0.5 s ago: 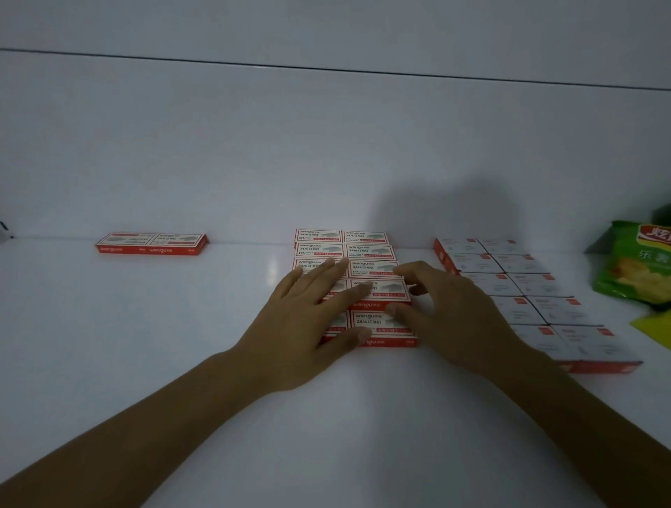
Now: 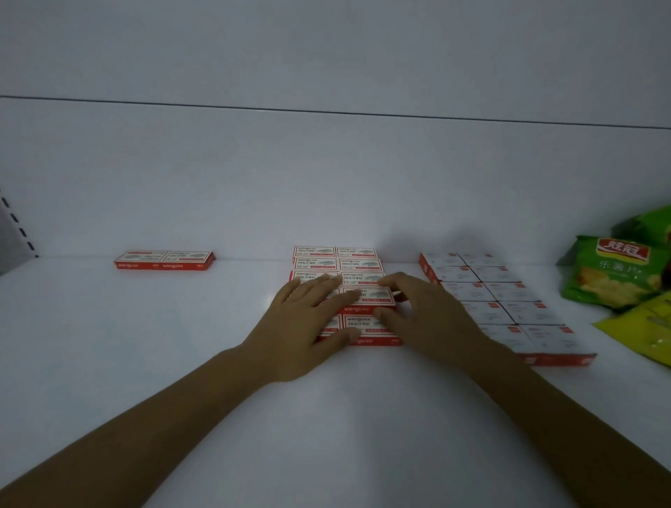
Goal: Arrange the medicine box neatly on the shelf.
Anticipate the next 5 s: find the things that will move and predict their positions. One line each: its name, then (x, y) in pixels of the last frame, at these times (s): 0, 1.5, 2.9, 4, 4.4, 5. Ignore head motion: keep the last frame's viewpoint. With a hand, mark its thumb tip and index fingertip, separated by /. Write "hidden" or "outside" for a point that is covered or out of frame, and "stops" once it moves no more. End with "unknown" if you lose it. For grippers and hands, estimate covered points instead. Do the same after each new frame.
small red and white box: (189, 260) (153, 271) (120, 278) (315, 310) (314, 318) (314, 319)
left hand: (356, 328)/(358, 289) (100, 296)/(138, 255) (107, 303)/(126, 254) (313, 342)/(298, 271) (303, 335)/(303, 297) (300, 332)/(297, 300)
right hand: (369, 306)/(375, 276) (140, 276)/(162, 260) (125, 300)/(141, 260) (312, 332)/(319, 284) (320, 330)/(324, 296) (321, 332)/(330, 298)

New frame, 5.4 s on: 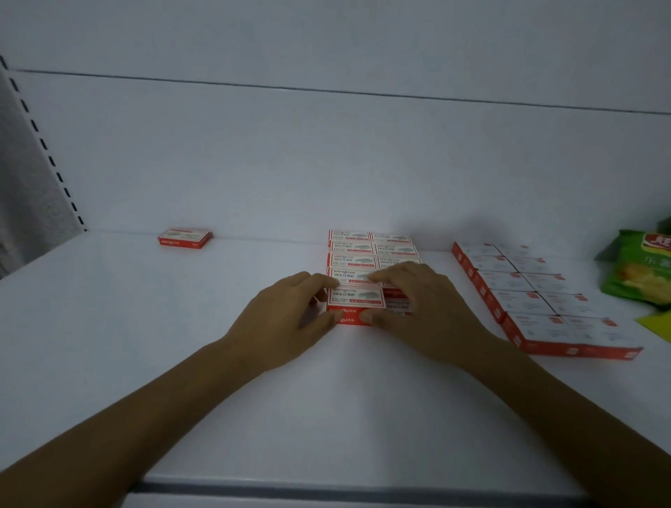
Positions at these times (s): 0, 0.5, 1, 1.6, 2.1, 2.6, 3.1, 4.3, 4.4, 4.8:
small red and white box: (186, 238) (186, 238) (189, 235) (187, 287) (195, 255) (265, 255) (426, 270) (410, 299) stops
left hand: (343, 309)/(341, 278) (262, 276)/(266, 237) (110, 273)/(130, 228) (148, 295)/(175, 263) (147, 238)/(177, 244) (252, 237)/(272, 248) (410, 266)/(419, 265) (361, 312)/(357, 276) (355, 308)/(356, 277) (366, 314)/(359, 276)
right hand: (360, 308)/(368, 275) (284, 262)/(292, 229) (166, 241)/(182, 218) (152, 293)/(158, 274) (154, 262)/(184, 250) (234, 279)/(264, 215) (398, 291)/(430, 244) (415, 310)/(417, 274) stops

